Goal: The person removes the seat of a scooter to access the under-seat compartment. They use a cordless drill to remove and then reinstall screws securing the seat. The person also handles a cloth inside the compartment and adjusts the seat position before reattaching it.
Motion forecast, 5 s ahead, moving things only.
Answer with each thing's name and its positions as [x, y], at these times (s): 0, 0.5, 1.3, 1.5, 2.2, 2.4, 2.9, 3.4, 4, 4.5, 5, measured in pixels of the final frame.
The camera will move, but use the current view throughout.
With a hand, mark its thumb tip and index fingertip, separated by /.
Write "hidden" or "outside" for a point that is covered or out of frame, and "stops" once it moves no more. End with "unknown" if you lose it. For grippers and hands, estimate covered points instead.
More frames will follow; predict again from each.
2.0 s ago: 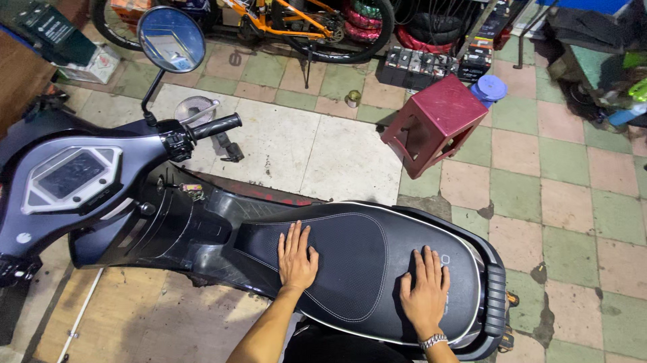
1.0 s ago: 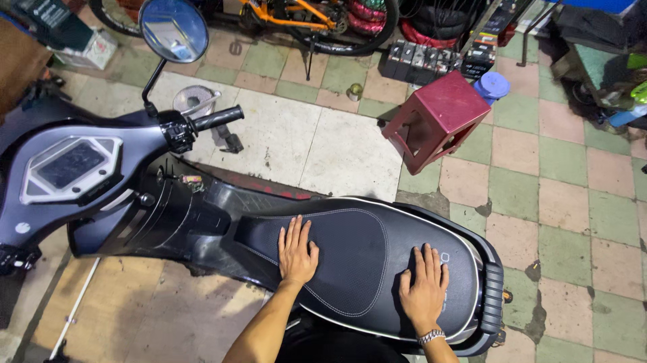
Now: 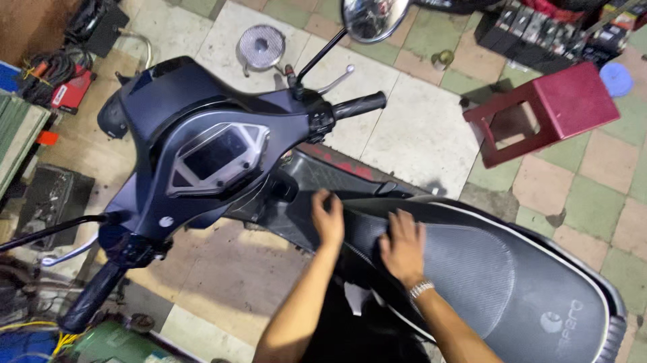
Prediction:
black scooter seat: [470, 282] [470, 282] [459, 279] [497, 301] [241, 237] [241, 239] [270, 218] [244, 215] [338, 253] stops
left hand: [335, 197]/[328, 193] [283, 155]/[281, 148] [339, 265]/[345, 268] [394, 346]/[396, 340] [312, 268]/[308, 258] [317, 282]/[316, 274] [303, 293]/[294, 288] [294, 279]/[284, 272] [348, 350]/[349, 339] outside outside
right hand: [382, 238]/[393, 213] [340, 250]/[348, 222] outside outside outside/[410, 349] outside/[424, 342] [382, 362]/[387, 333] outside/[391, 346] outside outside outside

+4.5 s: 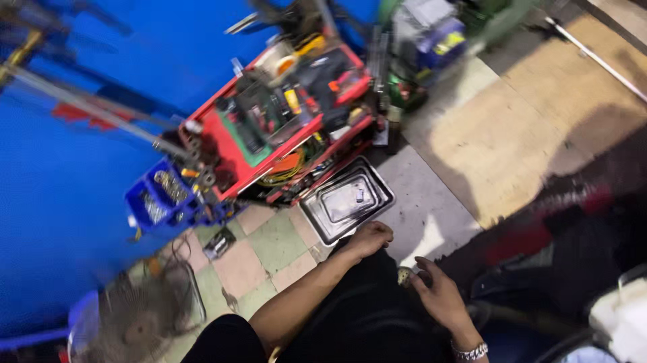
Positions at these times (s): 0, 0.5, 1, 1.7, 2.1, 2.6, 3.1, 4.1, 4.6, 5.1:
cordless drill: [243, 123] [220, 117] [216, 126] [318, 205] [330, 215] [331, 220] [324, 207] [359, 253] [355, 250] [395, 232]
long screwdriver bit: hidden hidden hidden hidden hidden [305, 174] [318, 177] [334, 212] [312, 214] [363, 227]
left hand: [391, 237]/[392, 237] [257, 155]/[235, 154] [241, 157]/[243, 158] [295, 136]/[306, 139] [300, 139]/[305, 141] [319, 182]/[319, 181] [324, 184]/[325, 183] [339, 218]/[322, 221] [336, 246]/[347, 237] [371, 225]/[372, 217]
right hand: [413, 277]/[419, 258] [321, 227]/[329, 212] [281, 220]/[288, 211] [328, 227]/[336, 220] [334, 237]/[343, 230] [329, 243]/[337, 233] [323, 244]/[326, 230] [352, 290]/[358, 272] [340, 293]/[346, 277] [370, 276]/[373, 264]

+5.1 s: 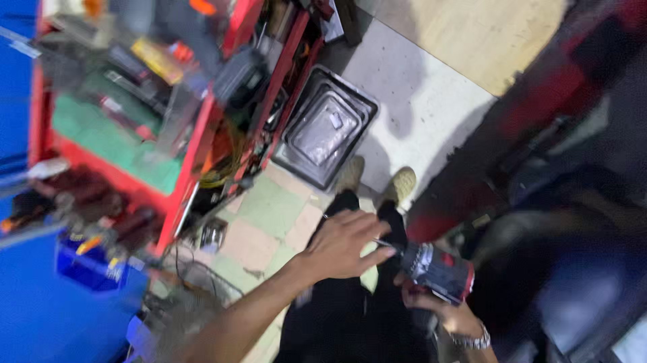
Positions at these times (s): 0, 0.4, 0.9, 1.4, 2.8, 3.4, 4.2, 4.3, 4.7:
cordless drill: [437, 274] [404, 196] [392, 185] [390, 184] [420, 189] [415, 186] [404, 184] stops
long screwdriver bit: [372, 239] [378, 160] [368, 154] [363, 151] [411, 149] [404, 146] [393, 145] stops
shallow metal tray: [326, 126] [326, 126] [332, 132] [308, 104] [449, 123] stops
small metal tray: hidden hidden hidden [330, 136] [330, 136] [331, 131] [333, 131] [330, 128] [333, 122]
left hand: [386, 249]/[381, 231] [313, 130]/[303, 123] [309, 128]/[305, 123] [300, 129]/[300, 125] [368, 154]/[367, 155] [347, 160]/[345, 162] [353, 134]/[348, 127] [343, 143]/[336, 140] [328, 166]/[327, 161]
right hand: [409, 301]/[406, 279] [386, 206]/[384, 199] [374, 192]/[372, 188] [373, 191]/[371, 186] [403, 189]/[398, 184] [398, 186]/[394, 180] [388, 184]/[385, 179] stops

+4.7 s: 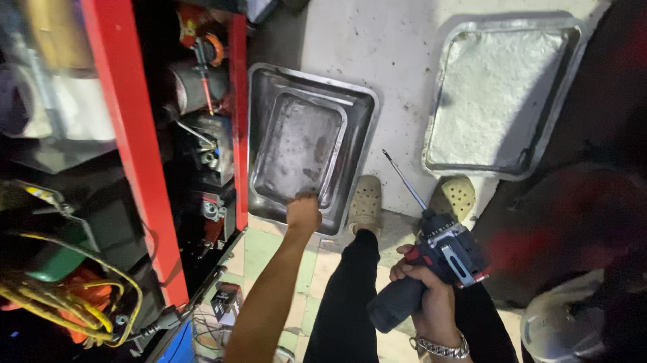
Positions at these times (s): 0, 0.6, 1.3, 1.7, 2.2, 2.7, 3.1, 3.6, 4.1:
cordless drill: [441, 260] outside hidden hidden hidden hidden hidden hidden hidden
long screwdriver bit: [404, 179] outside hidden hidden hidden hidden hidden hidden hidden
small metal tray: [301, 146] [355, 198] stops
left hand: [318, 210]/[315, 202] [368, 349]/[361, 334] unknown
right hand: [409, 269]/[402, 252] outside unknown

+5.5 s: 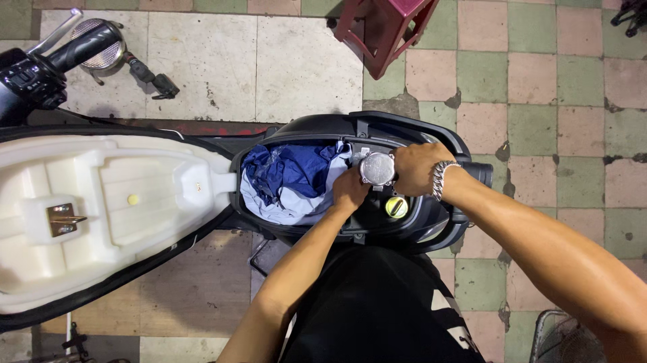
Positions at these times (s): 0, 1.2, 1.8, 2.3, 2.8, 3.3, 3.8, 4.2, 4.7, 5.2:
cordless drill: [381, 169] [474, 180] [373, 271] [362, 266] [365, 249] [368, 211] [281, 157] [277, 156] stops
long screwdriver bit: hidden [406, 183] [326, 285] [320, 276] [314, 260] [311, 213] [249, 166] hidden hidden hidden
blue two-tone cloth: [292, 183] [292, 183] [292, 183] [292, 183] [292, 183] [305, 170] [334, 188] [331, 189] [337, 189] [336, 190]
left hand: [370, 180]/[364, 173] [378, 177]/[368, 172] [291, 280]/[293, 275] [285, 281]/[292, 276] [302, 286]/[305, 283] [261, 169]/[239, 176] [316, 167]/[311, 171] [296, 172]/[265, 170] [295, 164]/[278, 171] [297, 165]/[278, 169]
right hand: [406, 183]/[408, 171] [466, 210]/[465, 199] [380, 294]/[367, 273] [366, 287]/[356, 273] [371, 274]/[365, 265] [367, 235]/[362, 225] [287, 179]/[285, 167] [286, 174]/[289, 163] [286, 171]/[290, 161] [283, 173]/[288, 156]

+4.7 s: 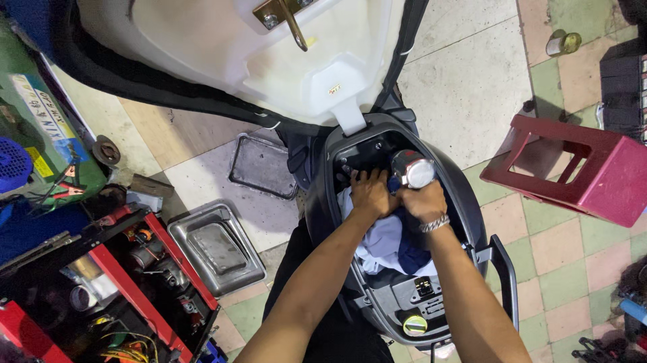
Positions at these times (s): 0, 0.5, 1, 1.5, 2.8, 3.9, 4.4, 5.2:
cordless drill: [412, 170] [412, 169] [418, 171] [392, 177] [381, 172] [363, 172] [362, 176] [384, 177]
blue two-tone cloth: [389, 237] [386, 234] [392, 232] [395, 230] [393, 232] [403, 222] [407, 221] [398, 230]
left hand: [406, 193]/[384, 170] [404, 193]/[386, 167] [408, 195]/[385, 168] [393, 196]/[362, 161] [383, 190]/[363, 165] [386, 178]/[371, 161] [347, 176]/[359, 159] [376, 170]/[352, 160]
right hand: [399, 192]/[409, 187] [396, 191]/[414, 183] [397, 192]/[403, 190] [381, 203]/[384, 192] [380, 200]/[383, 186] [358, 188]/[374, 180] [356, 192]/[376, 185] [374, 206]/[385, 199]

